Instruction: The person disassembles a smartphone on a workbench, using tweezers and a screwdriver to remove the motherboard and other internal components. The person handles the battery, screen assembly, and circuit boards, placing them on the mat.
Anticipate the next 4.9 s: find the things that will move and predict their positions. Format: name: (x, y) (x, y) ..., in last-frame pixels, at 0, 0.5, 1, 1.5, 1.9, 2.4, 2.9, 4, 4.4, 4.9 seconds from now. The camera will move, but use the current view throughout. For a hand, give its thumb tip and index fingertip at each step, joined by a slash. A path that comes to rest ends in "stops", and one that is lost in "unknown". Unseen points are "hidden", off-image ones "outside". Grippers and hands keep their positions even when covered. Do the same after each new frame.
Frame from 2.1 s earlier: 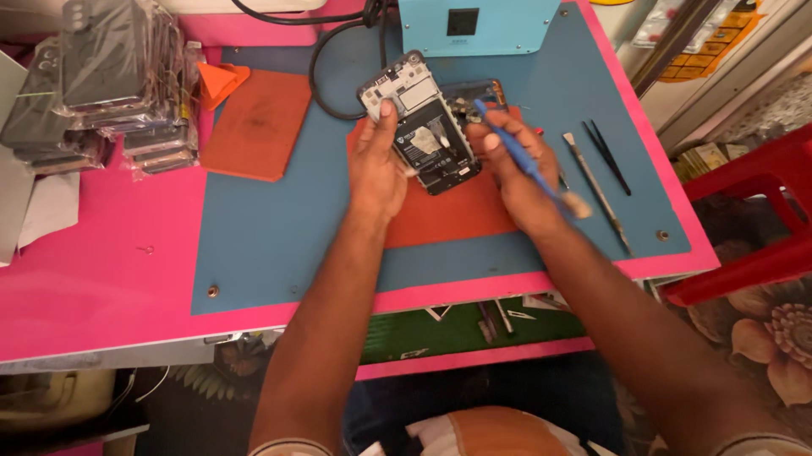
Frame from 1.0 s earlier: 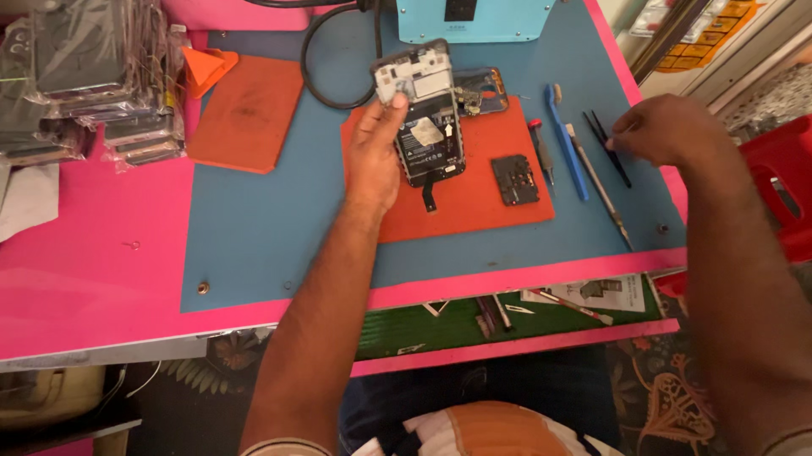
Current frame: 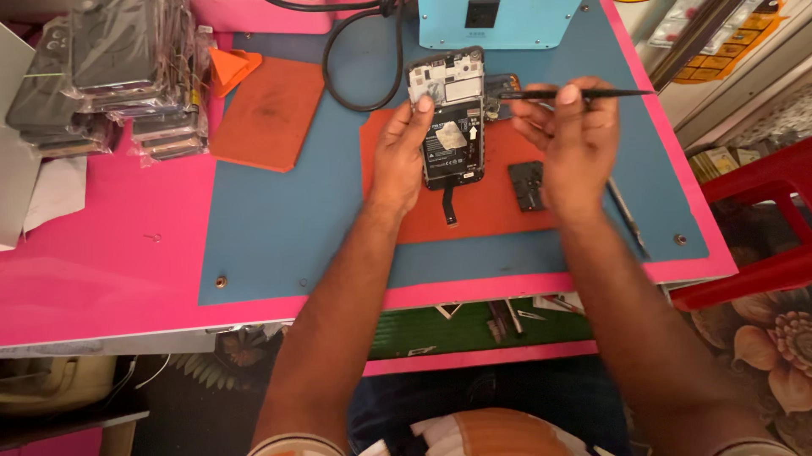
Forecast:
opened smartphone chassis with battery: (449, 118) (449, 117) (448, 117) (447, 119) (448, 120) (440, 114) (437, 113) (438, 117) (433, 121) (436, 125)
black tweezers: (574, 94) (540, 116) (538, 116) (546, 105) (553, 100) (560, 122) (532, 131) (519, 139) (530, 129) (537, 128)
left hand: (422, 100)/(444, 95) (422, 102)/(444, 92) (424, 103)/(445, 91) (423, 104)/(447, 95) (422, 103)/(445, 94) (411, 98)/(433, 85) (399, 99)/(418, 87) (405, 101)/(426, 92) stops
right hand: (570, 89)/(571, 84) (516, 113)/(537, 107) (512, 110)/(524, 105) (521, 103)/(532, 97) (526, 99)/(538, 95) (541, 115)/(553, 107) (510, 127)/(513, 113) (495, 130)/(494, 126) (505, 127)/(504, 121) (510, 126)/(508, 121)

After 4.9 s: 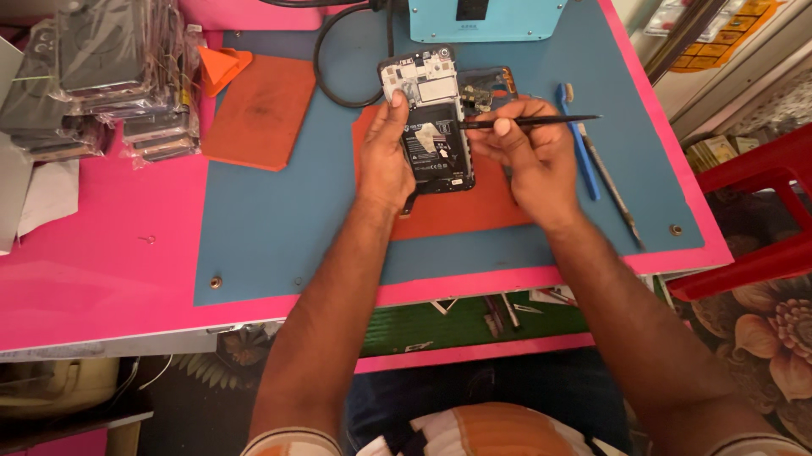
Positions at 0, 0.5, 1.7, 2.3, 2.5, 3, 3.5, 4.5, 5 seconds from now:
black tweezers: (529, 122) (533, 141) (515, 135) (518, 132) (515, 144) (518, 158) (506, 162) (522, 140) (521, 176)
right hand: (504, 121)/(501, 115) (509, 135)/(511, 124) (489, 135)/(484, 131) (494, 137)/(489, 133) (492, 144)/(489, 138) (495, 154)/(492, 146) (484, 152)/(481, 146) (499, 146)/(495, 141) (497, 167)/(497, 157)

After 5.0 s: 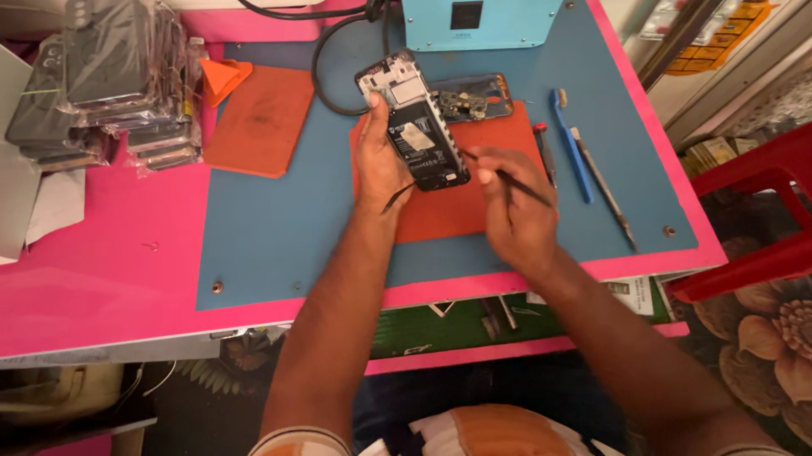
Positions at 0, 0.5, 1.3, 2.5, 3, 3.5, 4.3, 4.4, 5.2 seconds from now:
black tweezers: (510, 180) (488, 154) (496, 138) (458, 149) (439, 158) (510, 146) (590, 132) (589, 138) (575, 142)
left hand: (374, 99)/(407, 91) (367, 103)/(398, 89) (371, 100)/(403, 93) (388, 105)/(408, 95) (391, 111)/(440, 95) (362, 99)/(423, 76) (333, 104)/(421, 90) (334, 104)/(424, 91) (363, 101)/(434, 90)
right hand: (486, 171)/(486, 162) (467, 148)/(462, 128) (474, 137)/(462, 131) (429, 152)/(453, 104) (414, 169)/(446, 103) (509, 105)/(515, 86) (602, 130)/(605, 125) (597, 122)/(602, 115) (440, 123)/(430, 88)

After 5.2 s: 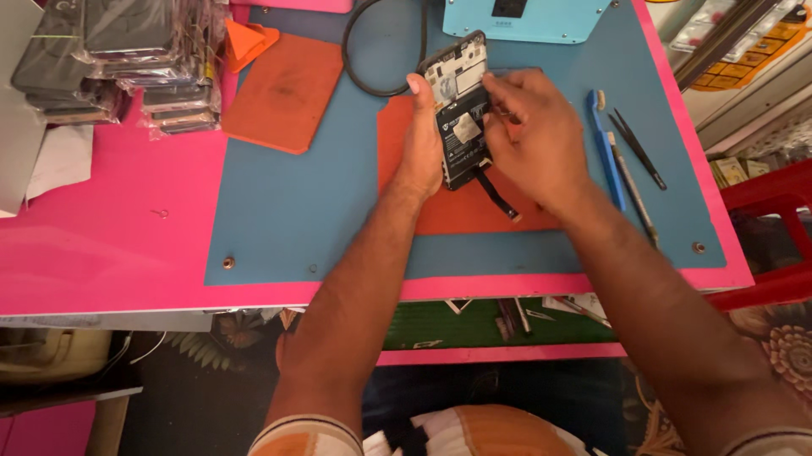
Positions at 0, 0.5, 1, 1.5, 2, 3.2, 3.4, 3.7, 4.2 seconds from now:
opened smartphone chassis with battery: (458, 111) (461, 112) (463, 114) (441, 108) (451, 114) (457, 114) (457, 115) stops
black tweezers: (637, 148) (637, 148) (637, 148) (637, 148) (667, 127) (582, 93) (584, 94) (585, 92) (581, 86)
left hand: (409, 82)/(480, 80) (414, 87)/(479, 83) (417, 91)/(467, 79) (373, 77)/(464, 71) (384, 77)/(477, 76) (400, 78)/(478, 79) (402, 73)/(476, 78) (409, 81)/(464, 80) (422, 85)/(462, 89)
right hand: (490, 115)/(486, 76) (492, 116)/(493, 94) (506, 111)/(498, 90) (631, 145)/(645, 132) (655, 127)/(655, 99) (529, 97)/(531, 87) (526, 98)/(528, 87) (528, 94)/(525, 90) (526, 89)/(523, 93)

